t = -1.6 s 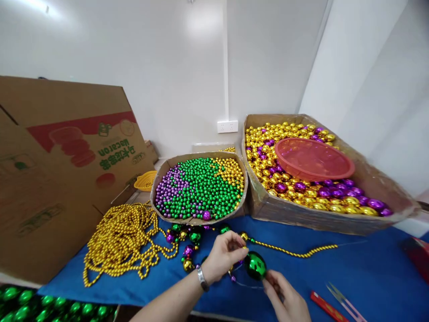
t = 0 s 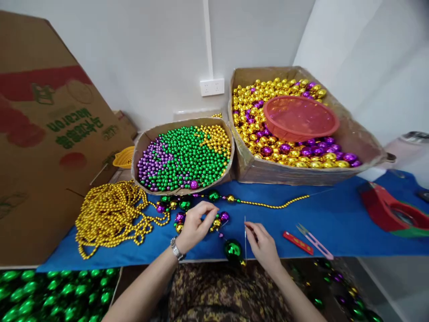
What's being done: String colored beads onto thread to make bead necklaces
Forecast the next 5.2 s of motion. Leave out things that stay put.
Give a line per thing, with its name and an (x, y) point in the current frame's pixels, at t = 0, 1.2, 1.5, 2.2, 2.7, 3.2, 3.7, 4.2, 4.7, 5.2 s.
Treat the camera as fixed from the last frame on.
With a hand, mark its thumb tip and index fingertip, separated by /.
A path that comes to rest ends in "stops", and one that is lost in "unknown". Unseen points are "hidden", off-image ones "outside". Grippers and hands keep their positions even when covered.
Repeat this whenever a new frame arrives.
large green bead: (233, 250) (235, 256) (238, 258) (218, 203) (235, 223) (234, 229) stops
small gold bead: (243, 263) hidden hidden hidden (245, 227) (245, 232) stops
long beading needle: (245, 235) (244, 229) (242, 230) (240, 192) (273, 180) (284, 189) (224, 214) (226, 215) (226, 215) (229, 219)
large purple bead: (194, 185) (194, 185) (194, 185) (194, 185) (194, 185) (197, 186) (201, 186) (204, 195) (203, 198) (214, 205)
multicolored bead necklace: (182, 213) (182, 213) (182, 213) (170, 220) (171, 220) (158, 223) stops
left hand: (216, 212)/(220, 214) (236, 271)/(246, 248) (237, 272)/(244, 245) (228, 214)/(225, 188) (243, 232)/(241, 210) (211, 191)/(211, 183) (194, 178)/(201, 180) (197, 188)/(202, 192) (196, 190)/(201, 195) (211, 201)/(214, 200)
right hand: (247, 229)/(243, 227) (249, 243)/(250, 245) (249, 244)/(249, 248) (236, 199)/(231, 200) (271, 191)/(263, 188) (282, 206)/(273, 201) (243, 233)/(235, 226) (243, 235)/(235, 227) (244, 234)/(238, 226) (242, 233)/(234, 227)

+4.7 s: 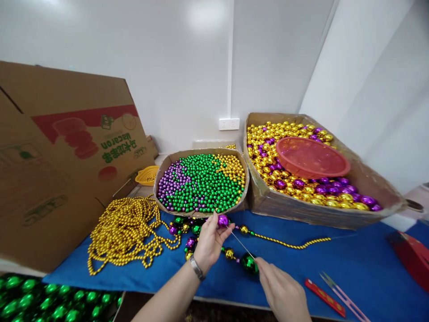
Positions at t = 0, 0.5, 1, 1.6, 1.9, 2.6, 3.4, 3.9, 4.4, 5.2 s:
long beading needle: (243, 245) (246, 248) (251, 228) (255, 234) (255, 235) (257, 237) (293, 244) (330, 247) (375, 273) (382, 277)
large purple bead: (223, 221) (234, 230) (262, 243) (265, 246) (264, 248) (266, 250) (262, 256) stops
small green bead: hidden hidden hidden (237, 215) (237, 217) (239, 217) hidden hidden (255, 250) (254, 245)
multicolored bead necklace: (192, 237) (192, 237) (192, 237) (192, 237) (192, 237) (192, 237) (192, 237) (235, 233) (228, 234) (241, 232)
left hand: (217, 213)/(220, 218) (232, 225)/(233, 225) (231, 195)/(233, 193) (239, 212)/(242, 210) (239, 215)/(242, 211) (241, 214)/(243, 214) (291, 248)/(295, 253) (301, 251)/(300, 258) (289, 236)/(286, 242) (304, 228)/(297, 227)
right hand: (263, 269)/(255, 259) (261, 266)/(252, 260) (273, 259)/(266, 251) (279, 264)/(270, 255) (279, 266)/(269, 256) (281, 269)/(271, 258) (297, 255)/(291, 247) (362, 242)/(353, 246) (404, 261)/(406, 262) (305, 236)/(301, 240)

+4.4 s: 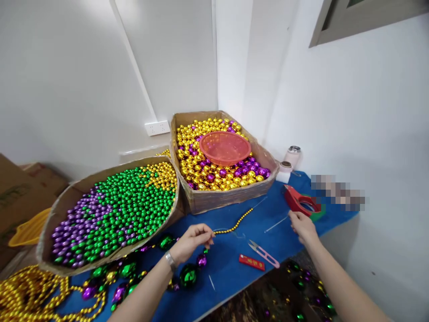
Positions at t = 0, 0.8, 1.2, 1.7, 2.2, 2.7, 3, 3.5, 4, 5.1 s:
large green bead: (189, 276) (189, 276) (189, 276) (189, 276) (189, 276) (189, 276) (189, 276) (189, 276) (189, 276) (169, 275)
large purple bead: (202, 261) (202, 261) (202, 261) (202, 261) (202, 261) (202, 261) (202, 261) (202, 261) (202, 261) (174, 251)
small green bead: (205, 251) (203, 247) (203, 247) (203, 247) (203, 247) (203, 247) (203, 247) (203, 247) (203, 247) (183, 226)
multicolored bead necklace: (126, 283) (130, 278) (129, 280) (130, 278) (125, 281) (110, 300) (102, 309) outside outside outside
left hand: (213, 233)/(215, 237) (220, 220)/(218, 221) (222, 220)/(220, 219) (220, 225)/(219, 230) (205, 223)/(206, 225) (206, 235)/(206, 239) (204, 248)/(203, 251) (199, 244)/(197, 248) (198, 249)/(196, 252) (183, 212)/(182, 218)
right hand: (287, 207)/(288, 207) (224, 226)/(224, 230) (225, 225)/(221, 227) (250, 209)/(250, 205) (252, 212)/(249, 211) (205, 237)/(194, 235) (202, 233)/(198, 234) (201, 241)/(206, 240) (222, 247)/(232, 253) (135, 102)/(151, 127)

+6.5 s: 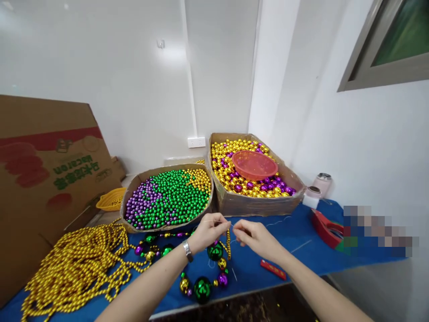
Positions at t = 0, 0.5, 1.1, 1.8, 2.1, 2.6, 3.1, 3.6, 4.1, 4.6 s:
large green bead: (215, 250) (222, 253) (211, 245) (219, 252) (215, 248) (215, 246) (226, 240) (221, 237) (216, 211) (210, 218)
large purple bead: hidden hidden hidden hidden (222, 235) (223, 234) (223, 234) (224, 225) (220, 189) (209, 200)
small green bead: hidden hidden hidden hidden hidden hidden hidden (225, 220) (218, 180) (209, 192)
multicolored bead necklace: (182, 264) (184, 262) (182, 260) (182, 262) (181, 262) (180, 261) (182, 259) (182, 262) (195, 248) (197, 255)
left hand: (232, 223)/(227, 230) (231, 233)/(241, 230) (229, 229)/(230, 225) (228, 234)/(233, 231) (214, 231)/(214, 236) (211, 223)/(208, 231) (222, 224)/(220, 234) (222, 203)/(221, 211) (217, 159)/(215, 169) (202, 179)/(199, 189)
right hand: (237, 227)/(235, 231) (235, 224)/(227, 231) (233, 251)/(235, 258) (229, 239)/(227, 245) (235, 232)/(235, 241) (234, 233)/(238, 244) (261, 215)/(248, 218) (234, 221)/(236, 228) (233, 179)/(243, 186) (224, 190)/(235, 196)

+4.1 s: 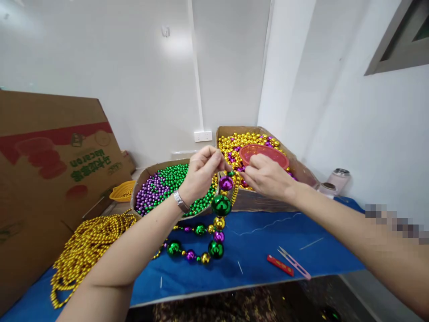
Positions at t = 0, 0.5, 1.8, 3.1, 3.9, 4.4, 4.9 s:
large green bead: (221, 206) (216, 212) (238, 232) hidden hidden (219, 227) (219, 227)
large purple bead: (226, 183) (216, 194) (232, 221) hidden (211, 224) stops
small green bead: (224, 174) (216, 186) hidden hidden hidden (210, 235) (209, 230)
multicolored bead necklace: (200, 241) (202, 248) (197, 249) (197, 248) stops
left hand: (223, 152)/(221, 162) (207, 173)/(203, 183) (231, 214)/(229, 221) (225, 212)/(222, 220) (216, 226)/(218, 231) (206, 223)/(206, 220) (207, 218)/(209, 216)
right hand: (240, 173)/(250, 181) (230, 184)/(241, 191) (240, 245)/(239, 252) (224, 242)/(228, 223) (229, 216)/(228, 221) (221, 220)/(222, 225) (215, 219)/(214, 226)

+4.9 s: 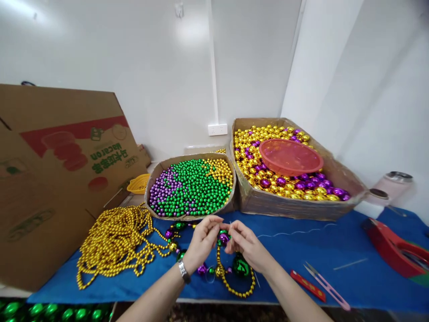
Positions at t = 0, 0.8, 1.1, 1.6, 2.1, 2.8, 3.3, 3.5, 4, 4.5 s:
left hand: (221, 224)/(223, 221) (221, 237)/(230, 234) (226, 235)/(228, 240) (202, 224)/(203, 237) (201, 230)/(204, 244) (231, 230)/(233, 233) (221, 227)/(222, 231) (219, 223)/(222, 228) (221, 226)/(223, 231) (211, 224)/(211, 234)
right hand: (231, 227)/(229, 234) (234, 231)/(235, 238) (233, 231)/(234, 237) (256, 221)/(252, 230) (254, 228)/(256, 239) (228, 214)/(228, 219) (228, 230)/(224, 230) (229, 233)/(224, 234) (228, 236)/(228, 241) (259, 221)/(254, 227)

